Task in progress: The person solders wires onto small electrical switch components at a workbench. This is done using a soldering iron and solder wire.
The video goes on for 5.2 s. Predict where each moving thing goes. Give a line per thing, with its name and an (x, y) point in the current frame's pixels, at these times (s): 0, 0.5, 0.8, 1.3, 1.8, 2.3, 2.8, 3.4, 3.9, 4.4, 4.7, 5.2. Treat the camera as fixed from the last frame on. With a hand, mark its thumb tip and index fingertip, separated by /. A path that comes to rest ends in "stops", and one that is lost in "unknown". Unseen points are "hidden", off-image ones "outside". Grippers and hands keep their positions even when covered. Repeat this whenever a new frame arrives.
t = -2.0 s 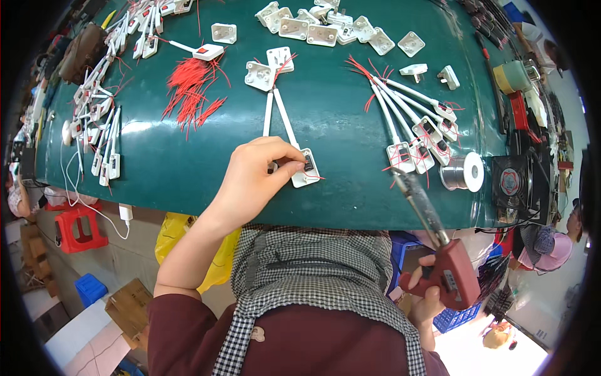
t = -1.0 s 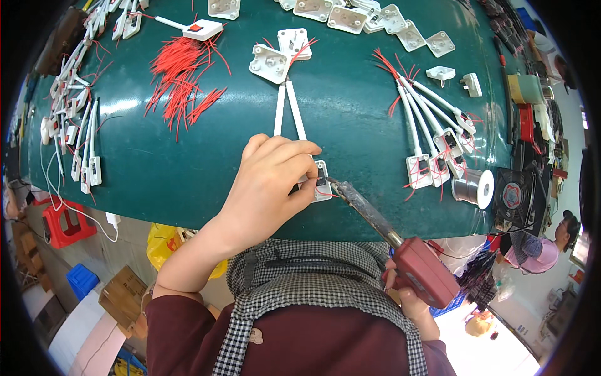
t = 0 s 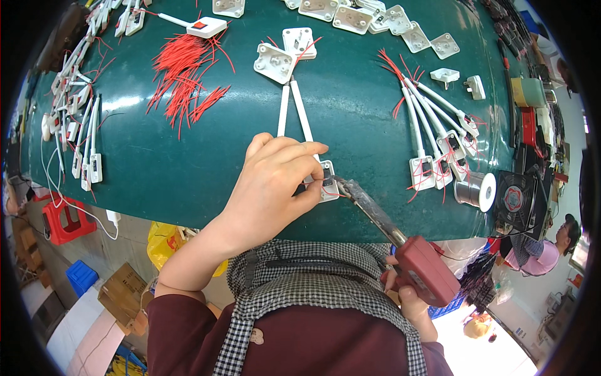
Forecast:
red soldering gun: (411, 254) (415, 253) (431, 252) (477, 254) (468, 258) (448, 241) (449, 234) (440, 257) (423, 262) (416, 261) (412, 265) (417, 265)
white switch housing with stem: (316, 157) (316, 156) (318, 160) (372, 174) (372, 174) (372, 174) (372, 174) (372, 164) (369, 171) stops
white switch housing with stem: (281, 133) (281, 133) (282, 128) (319, 176) stops
short red wire: hidden hidden hidden hidden hidden hidden (209, 100) (369, 190) (370, 198) stops
left hand: (310, 183)/(310, 180) (310, 181)/(310, 178) (316, 184)/(318, 179) (280, 116)/(275, 95) (211, 84)/(213, 82) (220, 99)/(219, 96) (212, 88)/(212, 86) (360, 191)/(365, 187) (360, 196)/(364, 193) stops
right hand: (392, 292)/(407, 241) (398, 292)/(407, 239) (418, 289)/(424, 240) (463, 281)/(471, 247) (451, 284)/(461, 247) (431, 262)/(443, 239) (432, 255)/(444, 233) (420, 286)/(434, 247) (404, 294)/(417, 251) (395, 290)/(409, 253) (391, 289)/(414, 254) (392, 287)/(417, 254)

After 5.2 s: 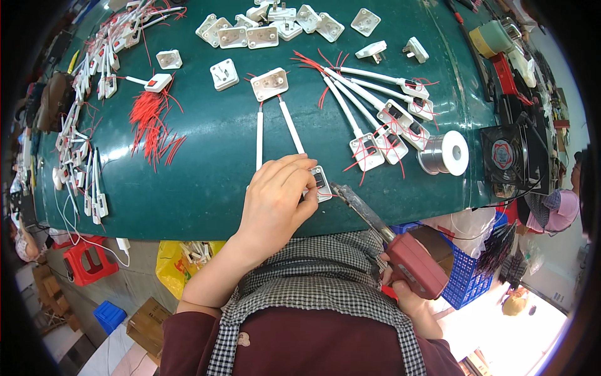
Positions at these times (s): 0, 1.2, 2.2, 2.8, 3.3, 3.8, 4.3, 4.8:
red soldering gun: (402, 251) (462, 236) (427, 253) (401, 254) (399, 255) (407, 257) (400, 254) (399, 255)
white switch housing with stem: (309, 164) (361, 151) stops
white switch housing with stem: (259, 164) (271, 179) (289, 177) (298, 178) stops
left hand: (308, 190)/(306, 186) (254, 206)/(266, 181) (290, 195)/(291, 189) (299, 200)/(300, 193) (301, 202)/(302, 194) stops
right hand: (379, 279)/(398, 240) (448, 266)/(452, 229) (411, 288)/(419, 239) (380, 289)/(398, 244) (376, 283)/(388, 255) (381, 293)/(400, 246) (381, 292)/(397, 242) (378, 286)/(390, 250)

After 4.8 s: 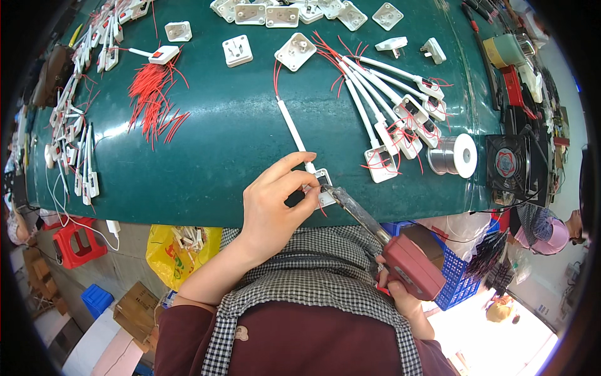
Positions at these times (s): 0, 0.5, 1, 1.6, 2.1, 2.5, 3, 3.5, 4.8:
red soldering gun: (399, 252) (408, 251) (419, 249) (432, 245) (419, 251) (410, 252) (411, 254) (404, 254) (445, 247)
short red wire: hidden hidden hidden hidden (178, 117) (179, 126) (316, 193) (321, 193) (305, 196)
left hand: (311, 190)/(310, 185) (312, 191)/(311, 185) (311, 191)/(311, 182) (188, 128)/(182, 121) (177, 119)/(175, 113) (170, 123)/(169, 120) (308, 195)/(308, 191) (309, 195)/(310, 192) (293, 182)/(300, 171)
right hand: (376, 281)/(391, 246) (386, 289)/(401, 239) (405, 286)/(409, 241) (416, 279)/(420, 242) (405, 287)/(405, 245) (398, 286)/(395, 247) (389, 289)/(407, 238) (381, 286)/(395, 243) (420, 276)/(435, 238)

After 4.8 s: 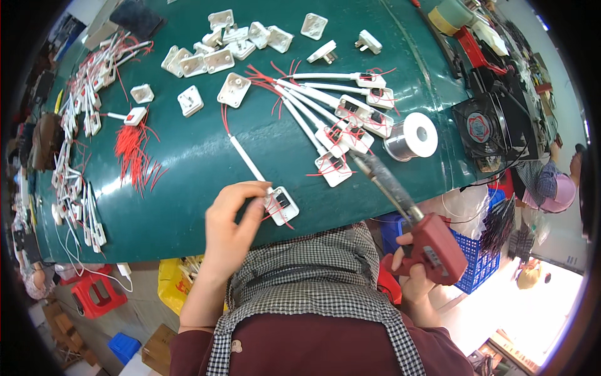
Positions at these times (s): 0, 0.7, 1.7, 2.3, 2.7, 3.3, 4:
red soldering gun: (427, 233) (464, 218) hidden hidden (484, 167) (483, 167) (493, 194)
white switch housing with stem: (269, 189) (342, 117) hidden hidden hidden hidden hidden
bunch of white switch housings with stems: hidden hidden (109, 100) (109, 100) (103, 118) (84, 142) (79, 212)
left hand: (257, 205)/(260, 194) (332, 135)/(347, 110) (108, 85)/(94, 80) (110, 89)/(105, 88) (104, 91)/(99, 90) (71, 108)/(79, 117) (52, 203)/(65, 210)
right hand: (406, 268)/(415, 227) (455, 244)/(453, 216) unknown

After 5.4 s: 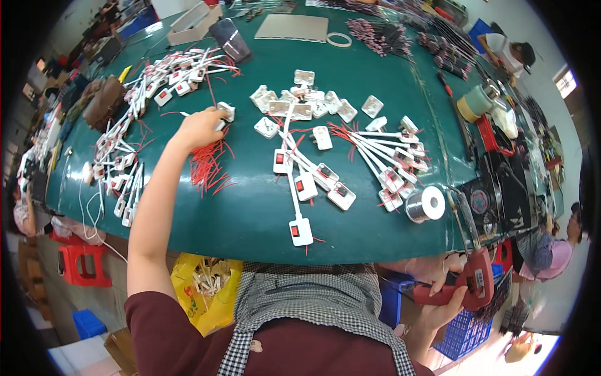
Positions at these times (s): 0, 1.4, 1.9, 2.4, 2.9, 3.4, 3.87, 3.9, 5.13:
red soldering gun: (475, 268) (449, 272) (406, 290) (388, 295) (380, 294) (383, 295) (387, 287) (387, 286) (381, 290)
white switch housing with stem: (207, 120) (277, 232) (281, 233) stops
left hand: (216, 133)/(224, 117) (291, 264)/(291, 257) (287, 252)/(286, 248) (285, 252)/(281, 250) (285, 253)/(282, 251) (285, 253)/(282, 250) (282, 247)/(279, 241) (275, 240)/(272, 234) (286, 255)/(284, 251)
right hand: (463, 288)/(469, 264) (439, 298)/(438, 269) (393, 321)/(393, 282) (369, 324)/(377, 289) (365, 324)/(376, 285) (366, 327)/(378, 288) (373, 314)/(375, 289) (374, 312)/(374, 289) (369, 322)/(380, 281)

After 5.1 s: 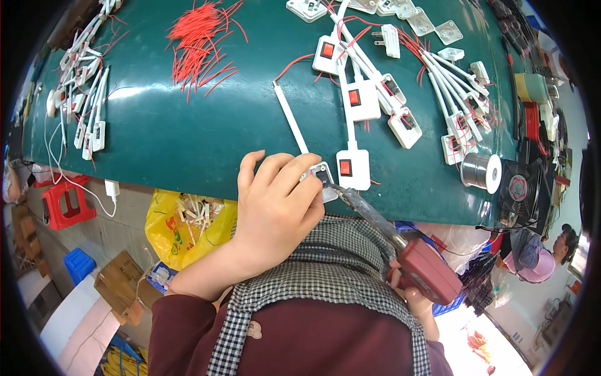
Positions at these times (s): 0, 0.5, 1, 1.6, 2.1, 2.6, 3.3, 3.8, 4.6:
red soldering gun: (415, 256) (410, 257) (424, 261) (474, 251) (488, 260) (485, 255) (440, 267) (418, 268) (409, 264)
white switch housing with stem: (311, 164) (310, 162) (299, 164) (285, 165) (439, 135) stops
white switch housing with stem: (352, 147) (352, 147) (352, 147) (352, 147) (339, 148) (328, 174) (326, 177) stops
short red wire: (321, 187) (322, 186) (303, 194) (281, 204) hidden hidden hidden hidden hidden
right hand: (396, 294)/(414, 243) (392, 292)/(409, 246) (408, 297)/(414, 252) (458, 282)/(460, 236) (476, 280)/(478, 250) (469, 282)/(472, 245) (434, 305)/(415, 263) (400, 302)/(417, 253) (389, 297)/(408, 250)

